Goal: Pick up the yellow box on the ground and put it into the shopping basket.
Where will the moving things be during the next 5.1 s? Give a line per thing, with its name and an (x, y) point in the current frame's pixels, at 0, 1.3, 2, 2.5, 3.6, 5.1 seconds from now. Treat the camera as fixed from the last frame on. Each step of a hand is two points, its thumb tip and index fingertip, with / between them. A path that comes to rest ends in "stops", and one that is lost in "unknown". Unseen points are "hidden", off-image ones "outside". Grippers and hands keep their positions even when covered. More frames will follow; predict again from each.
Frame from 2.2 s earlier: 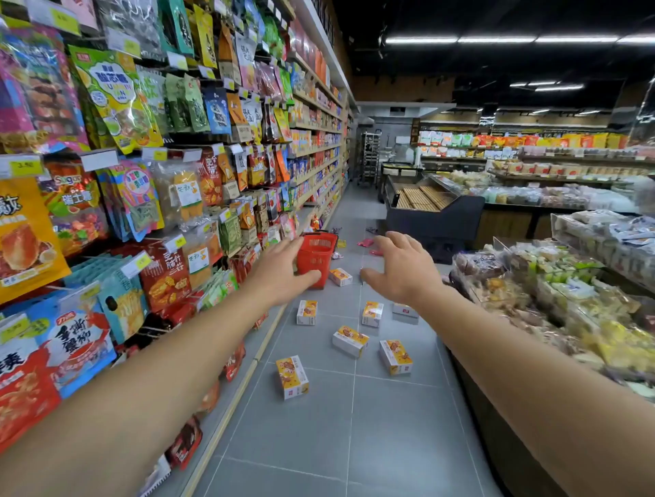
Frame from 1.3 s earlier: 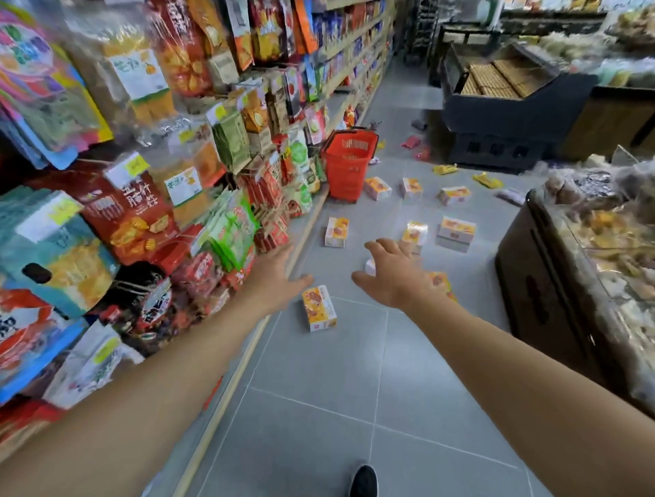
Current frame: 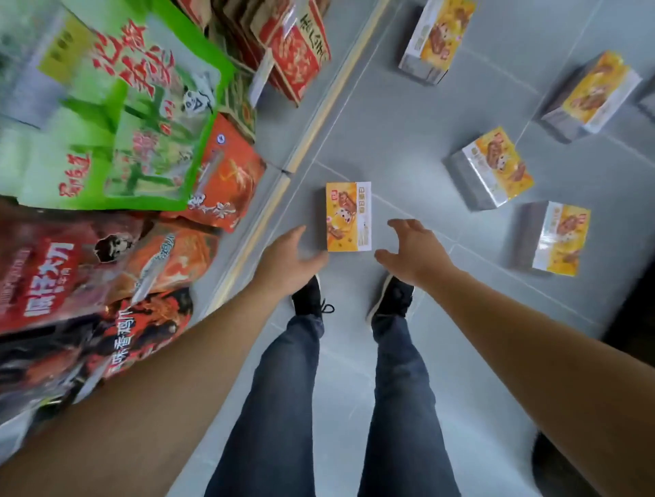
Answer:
yellow and white snack box: (348, 216) (364, 227) (373, 231) (451, 138) hidden hidden
left hand: (325, 252)/(301, 224) (332, 223)/(332, 220) (344, 226)/(342, 215) (380, 114)/(375, 109) unknown
right hand: (380, 251)/(390, 219) (378, 224)/(392, 213) (395, 219)/(400, 216) (530, 113)/(537, 119) unknown

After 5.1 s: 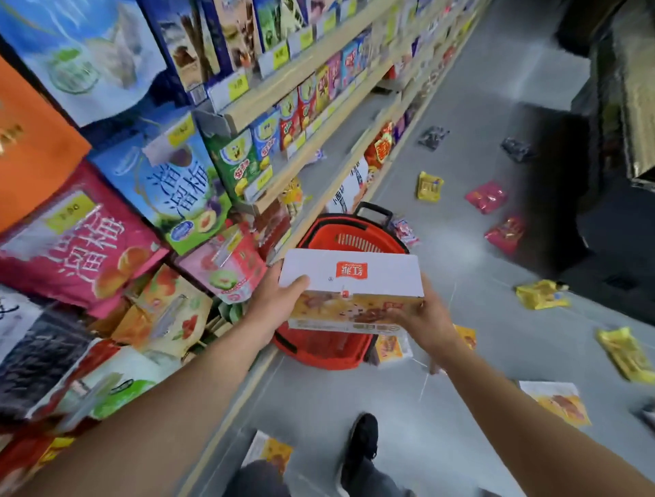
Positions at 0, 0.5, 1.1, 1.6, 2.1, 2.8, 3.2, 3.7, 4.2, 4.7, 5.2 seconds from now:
yellow and white snack box: (352, 290) (337, 270) (324, 310) (320, 326) (317, 333) stops
yellow and white snack box: (268, 453) (268, 453) (268, 453) (268, 453) (268, 453) (268, 453) (268, 453) (268, 453) (268, 453) (268, 453) (256, 474)
left hand: (305, 275)/(300, 261) (304, 261)/(297, 246) (304, 303)/(296, 293) (307, 307)/(305, 311) (305, 309)/(300, 317) (324, 293)/(313, 288) (332, 315)/(319, 298) (287, 407)/(263, 388) outside/(192, 483) outside outside
right hand: (385, 319)/(396, 276) (362, 286)/(376, 269) (341, 321)/(355, 312) (335, 328)/(346, 331) (328, 329)/(338, 338) (347, 311)/(354, 298) (369, 326)/(371, 305) (331, 393)/(323, 359) (250, 481)/(252, 443) (249, 495)/(256, 465) (269, 463)/(272, 432)

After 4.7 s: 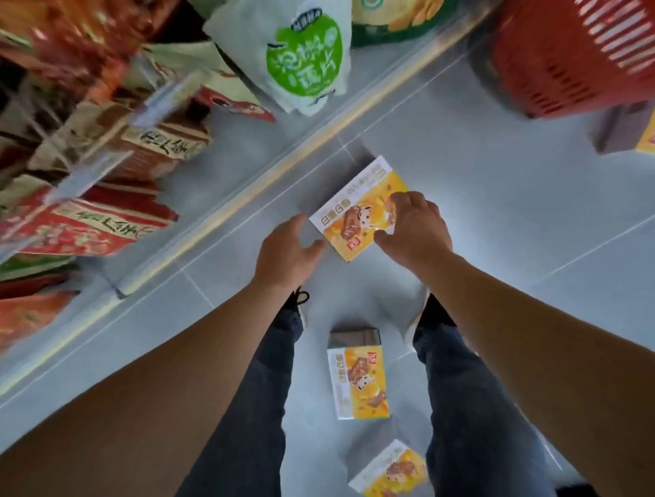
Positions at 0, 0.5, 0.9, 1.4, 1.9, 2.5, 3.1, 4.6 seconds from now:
yellow and white snack box: (360, 208) (357, 207) (372, 209) (601, 156) hidden hidden hidden outside
left hand: (321, 238)/(303, 215) (339, 229)/(323, 228) (343, 227)/(335, 219) (480, 175)/(483, 96) unknown
right hand: (377, 232)/(393, 197) (381, 204)/(397, 168) (402, 203)/(417, 204) outside unknown

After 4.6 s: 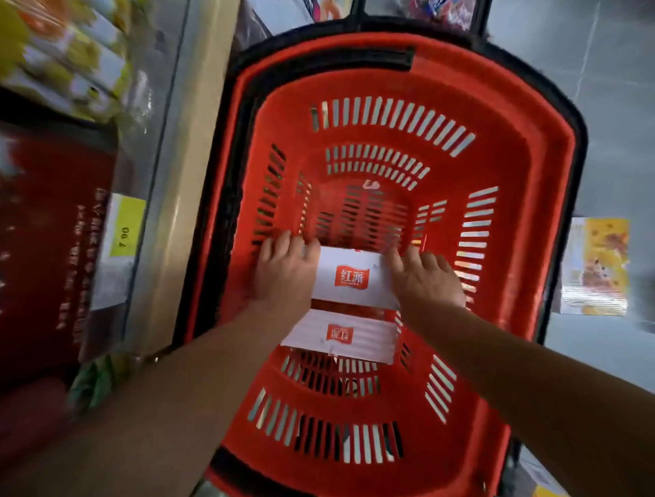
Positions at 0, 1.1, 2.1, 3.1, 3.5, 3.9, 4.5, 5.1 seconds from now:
yellow and white snack box: (352, 277) (345, 294) (349, 300) (343, 343) stops
left hand: (294, 289)/(307, 250) (327, 283)/(329, 262) (331, 299)/(329, 273) unknown
right hand: (407, 297)/(392, 238) (363, 288)/(372, 271) (365, 315)/(381, 276) unknown

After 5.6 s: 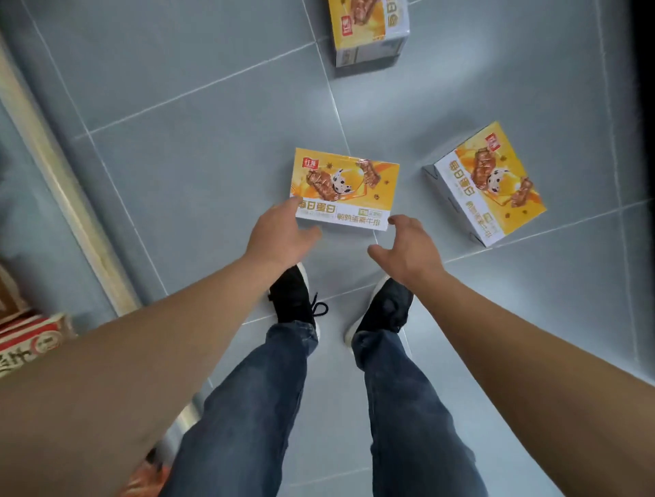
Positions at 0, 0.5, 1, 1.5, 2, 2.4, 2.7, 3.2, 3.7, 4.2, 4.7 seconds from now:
yellow and white snack box: (344, 189) (345, 188) (347, 202) (343, 207) (338, 214) hidden hidden hidden hidden hidden hidden
left hand: (316, 227)/(301, 200) (316, 179)/(304, 168) (311, 221)/(288, 181) (304, 223)/(312, 179) (236, 278)/(239, 146) unknown
right hand: (372, 246)/(391, 219) (371, 187)/(383, 181) (372, 227)/(403, 188) (374, 232)/(372, 183) (443, 281)/(430, 130) unknown

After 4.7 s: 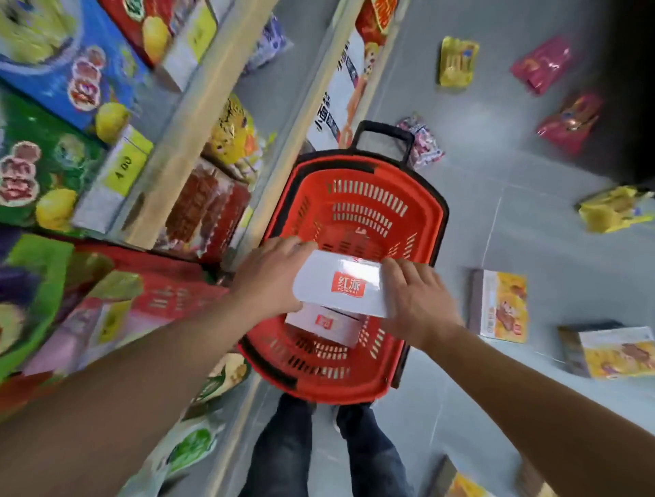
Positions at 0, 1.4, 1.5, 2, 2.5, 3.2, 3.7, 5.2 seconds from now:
yellow and white snack box: (458, 482) (458, 482) (458, 482) (458, 482) (458, 482) (458, 482) (458, 482) outside
left hand: (300, 302)/(313, 245) (316, 281)/(326, 253) (319, 282)/(326, 253) (331, 280)/(329, 265) (400, 447)/(397, 393) outside outside outside/(460, 484)
right hand: (372, 316)/(387, 255) (358, 295)/(361, 266) (358, 296)/(361, 265) (350, 298)/(358, 268) (410, 489)/(456, 437) outside outside outside

